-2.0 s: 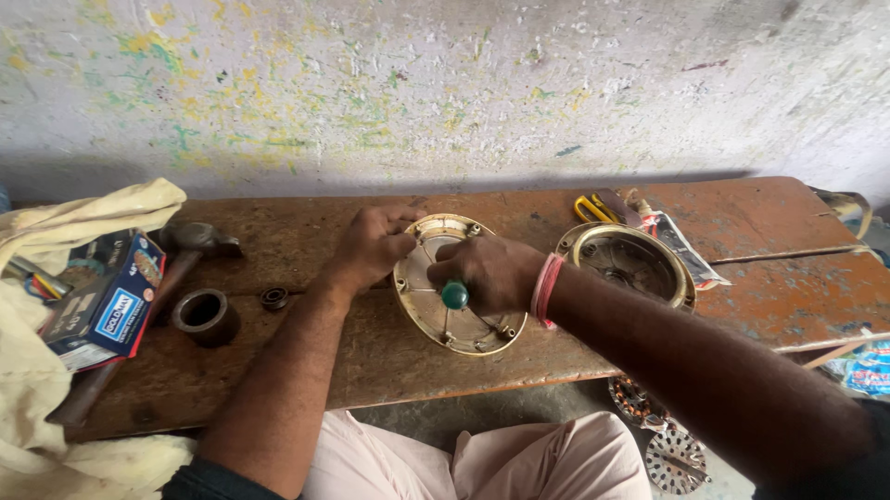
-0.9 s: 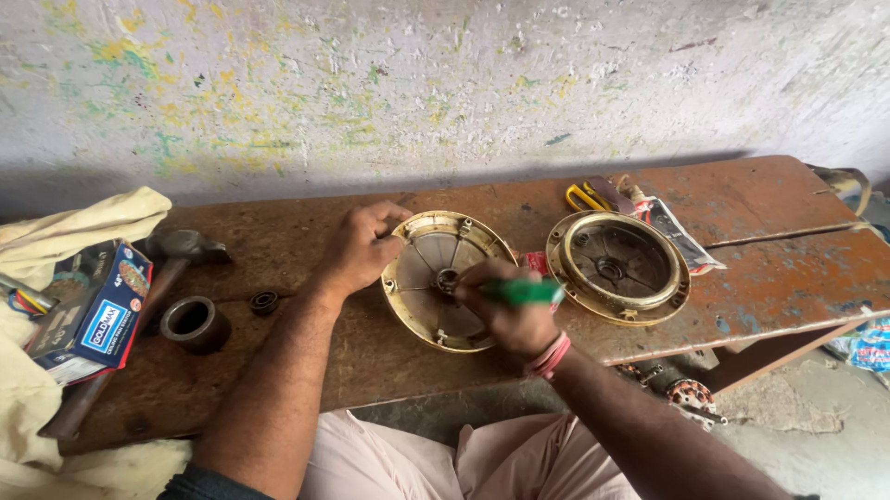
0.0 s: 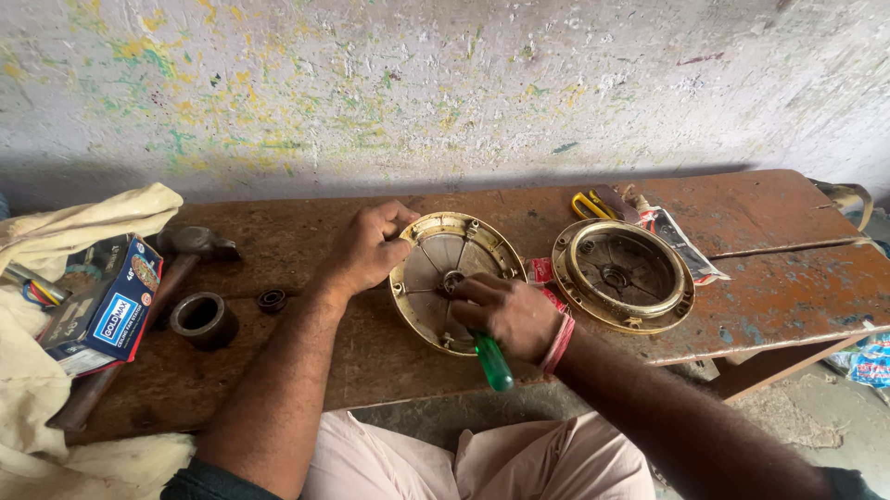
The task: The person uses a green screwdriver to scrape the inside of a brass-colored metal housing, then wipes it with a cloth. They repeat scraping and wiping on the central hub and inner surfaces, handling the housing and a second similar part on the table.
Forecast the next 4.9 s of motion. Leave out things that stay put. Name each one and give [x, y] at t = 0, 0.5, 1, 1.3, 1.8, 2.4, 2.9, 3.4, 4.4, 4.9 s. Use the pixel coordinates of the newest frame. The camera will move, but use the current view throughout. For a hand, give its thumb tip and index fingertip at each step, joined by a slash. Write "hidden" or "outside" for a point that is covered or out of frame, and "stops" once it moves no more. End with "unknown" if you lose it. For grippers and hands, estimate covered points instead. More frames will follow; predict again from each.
brass round ribbed housing cover: [456, 282] [459, 282] [459, 279] [458, 281] [460, 282] [458, 286] [456, 285] [453, 284] [461, 280] [478, 239]
green-handled screwdriver: [487, 353] [533, 236] [532, 270] [534, 279] [530, 286] [526, 277] [523, 275] [515, 260] [498, 270] [636, 338]
left hand: [411, 241]/[419, 220] [407, 241]/[420, 216] [410, 240]/[422, 215] [409, 244]/[422, 217] [409, 244]/[423, 214] [412, 243]/[425, 214] [408, 245]/[424, 218] [408, 245]/[421, 218] [411, 245]/[423, 217] [441, 227]/[458, 195]
right hand: [472, 324]/[458, 304] [480, 261]/[481, 257] [482, 287]/[482, 275] [483, 291]/[483, 280] [482, 293]/[483, 283] [473, 290]/[472, 278] [470, 286]/[477, 276] [462, 281]/[475, 275] [475, 279]/[478, 278] [569, 291]/[568, 289]

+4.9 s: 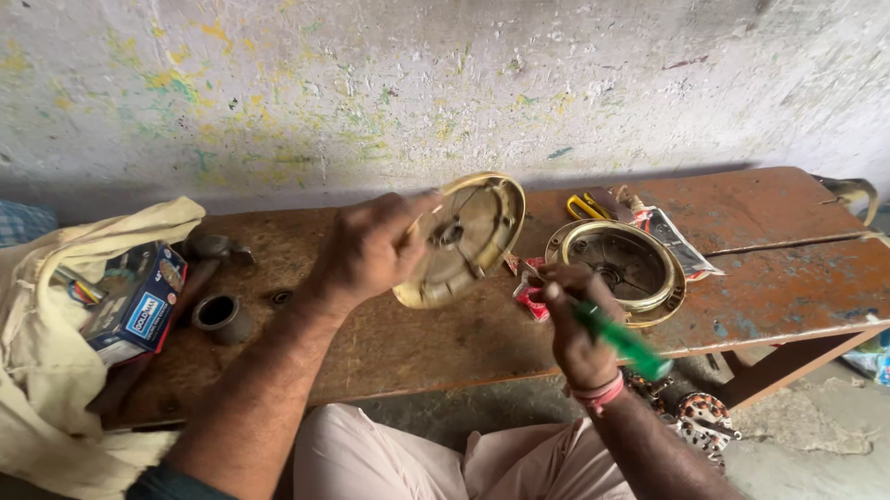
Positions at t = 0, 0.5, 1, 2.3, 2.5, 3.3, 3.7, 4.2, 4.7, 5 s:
brass round ribbed housing cover: [459, 240] [482, 242] [461, 231] [440, 342] stops
green-handled screwdriver: [606, 331] [567, 343] [556, 341] [547, 254] [545, 208] [519, 225] [516, 223] [519, 231] [524, 253] [524, 253]
pale yellow cloth: [44, 347] [44, 347] [44, 347] [44, 347] [44, 347] outside outside [52, 457] [577, 428] [658, 407]
left hand: [425, 230]/[437, 201] [444, 247]/[454, 224] [415, 237]/[416, 223] [420, 259]/[406, 235] [463, 230]/[459, 242] [172, 226]/[107, 195] [112, 134]/[76, 105] [373, 451]/[384, 396] [418, 429]/[412, 424] [387, 329]/[354, 317]
right hand: [544, 287]/[543, 285] [518, 309]/[518, 300] [513, 311]/[513, 299] [485, 257]/[485, 251] [470, 225]/[470, 219] [520, 243]/[529, 228] [524, 248]/[528, 235] [495, 231]/[500, 220] [585, 400]/[568, 361] [667, 357]/[669, 307]

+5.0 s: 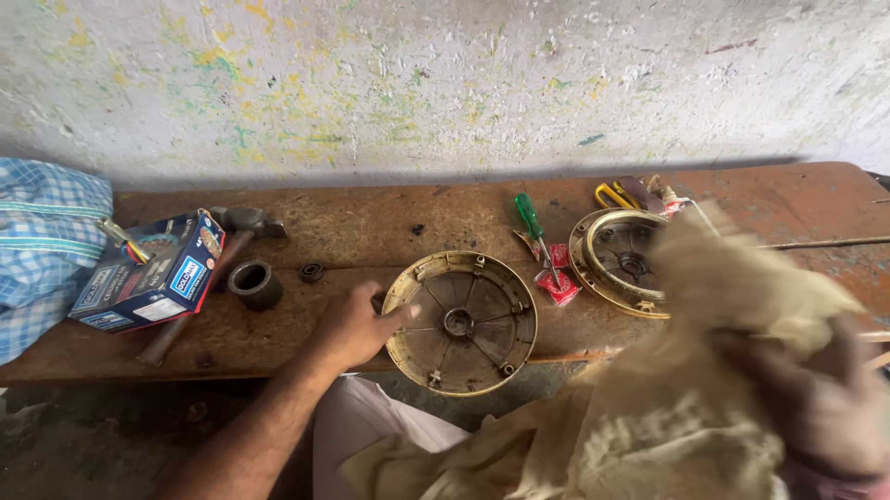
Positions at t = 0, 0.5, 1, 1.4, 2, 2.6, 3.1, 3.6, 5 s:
brass round ribbed housing cover: [459, 322] [489, 256] [482, 236] [489, 245] [477, 248] [489, 238] [494, 240] [499, 240] [480, 250]
pale yellow cloth: [674, 389] [550, 372] [483, 355] [518, 340] [513, 354] [472, 342] [521, 344] [480, 348] [490, 375]
left hand: [411, 305]/[380, 293] [466, 241]/[456, 237] [457, 235]/[461, 187] [461, 239]/[471, 185] [451, 236]/[451, 176] [469, 242]/[468, 182] [472, 234]/[480, 180] [475, 238]/[480, 183] [482, 233]/[466, 220]
right hand: [692, 345]/[698, 294] [532, 273]/[555, 284] [459, 260]/[468, 232] [497, 292]/[482, 264] [555, 252]/[551, 242] [483, 250]/[478, 236] [486, 275]/[475, 253] [482, 261]/[478, 244] [470, 280]/[474, 266]

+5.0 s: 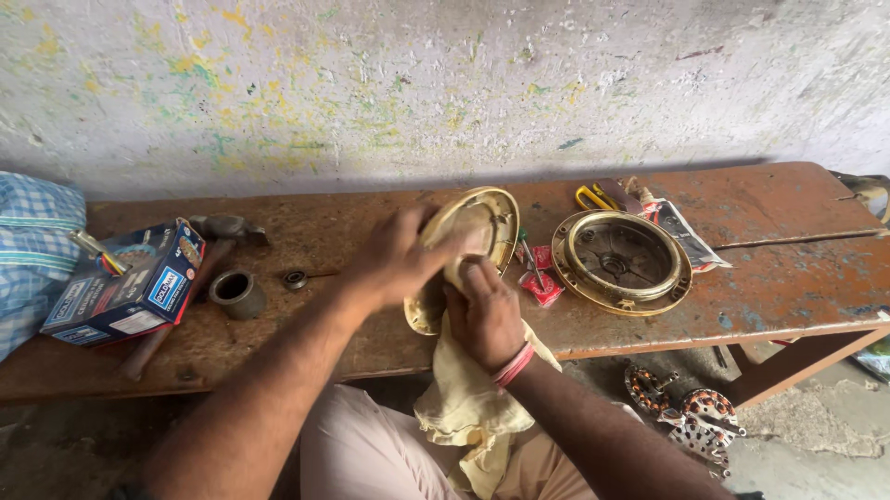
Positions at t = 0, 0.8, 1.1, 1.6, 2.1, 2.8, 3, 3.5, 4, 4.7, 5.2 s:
brass round ribbed housing cover: [462, 258] [485, 245] [463, 246] [468, 254] [449, 254] [460, 246] [460, 250] [462, 245] [457, 247] [378, 237] [292, 234]
pale yellow cloth: [473, 382] [460, 369] [474, 379] [466, 378] [478, 357] [464, 365] [461, 369] [454, 361] [472, 369] [486, 435] [456, 373]
left hand: [462, 242]/[446, 229] [442, 282]/[441, 247] [471, 240]/[445, 197] [444, 241]/[453, 193] [419, 242]/[419, 192] [427, 255]/[426, 205] [429, 253]/[426, 199] [423, 262]/[418, 213] [419, 258]/[417, 210] [338, 271]/[329, 251] [271, 284]/[248, 262]
right hand: [452, 289]/[456, 274] [471, 259]/[466, 253] [467, 292]/[460, 269] [454, 285]/[452, 264] [516, 251]/[513, 234] [453, 268]/[443, 267] [482, 275]/[481, 259] [444, 262]/[448, 242] [454, 296]/[448, 267] [542, 430]/[530, 415] [436, 339]/[424, 289]

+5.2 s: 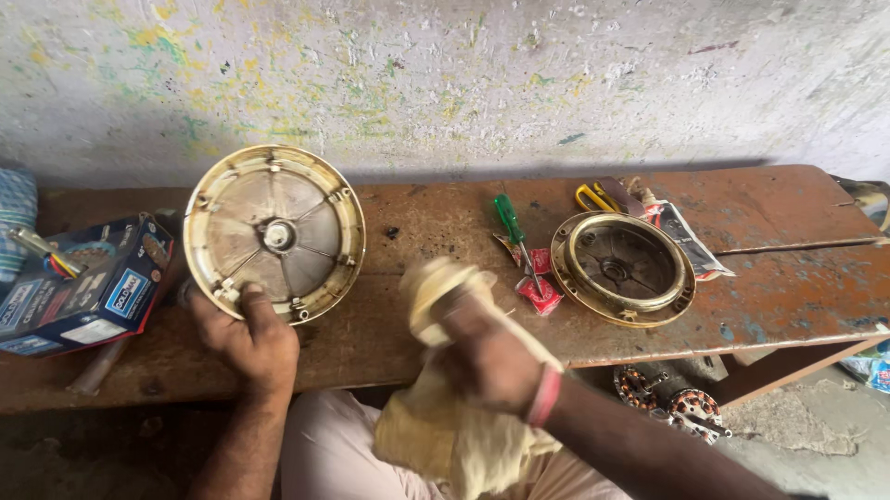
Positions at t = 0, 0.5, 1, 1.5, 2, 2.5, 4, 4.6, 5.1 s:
brass round ribbed housing cover: [275, 235] [282, 237] [259, 236] [290, 238] [395, 215] [436, 211] stops
green-handled screwdriver: [516, 232] [516, 232] [516, 232] [516, 232] [516, 232] [530, 212] [462, 272] [465, 250] [443, 286]
pale yellow cloth: [459, 396] [456, 343] [431, 364] [412, 364] [489, 435] [464, 427] stops
left hand: [252, 292]/[224, 267] [259, 291]/[238, 271] [249, 297]/[215, 272] [272, 288]/[252, 277] [351, 230]/[351, 226] [387, 221]/[379, 210] [386, 225]/[379, 208] [389, 226]/[377, 197] [396, 233]/[377, 202]
right hand: [439, 359]/[427, 303] [464, 227]/[451, 207] [380, 278]/[364, 277] [466, 304]/[445, 295] [532, 409]/[516, 391] [528, 248]/[532, 241] [447, 247]/[441, 232] [438, 232]/[442, 231] [436, 250]/[427, 238]

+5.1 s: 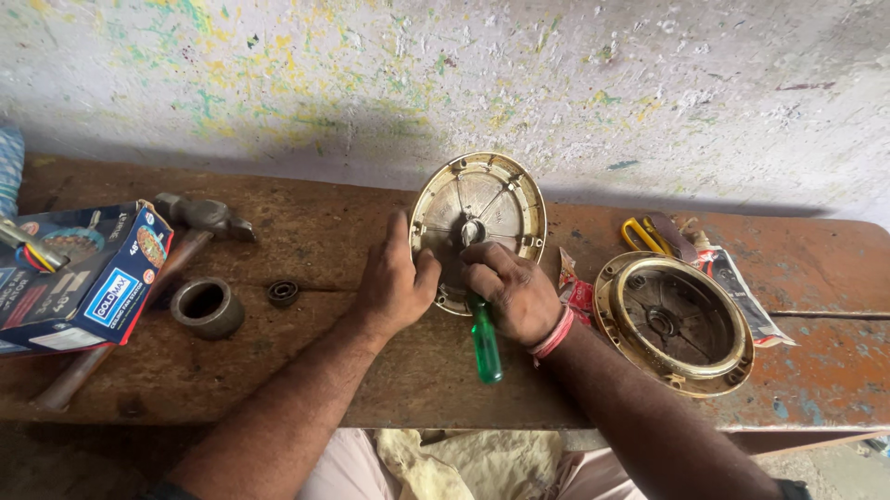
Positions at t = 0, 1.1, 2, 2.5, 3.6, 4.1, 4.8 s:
brass round ribbed housing cover: [476, 233] [484, 231] [477, 235] [476, 233] [483, 232] [486, 228] [502, 234]
green-handled screwdriver: [483, 329] [578, 236] [550, 273] [538, 282] [557, 249] [534, 285] [581, 257]
left hand: [428, 254]/[411, 215] [432, 251]/[426, 218] [428, 250]/[418, 219] [425, 249]/[417, 219] [428, 253]/[421, 215] [435, 255]/[425, 218] [444, 262]/[437, 222]
right hand: [477, 283]/[469, 269] [515, 232]/[516, 232] [497, 245]/[510, 244] [487, 256]/[496, 254] [496, 239]/[503, 242] [497, 246]/[504, 247] [509, 240]/[517, 244]

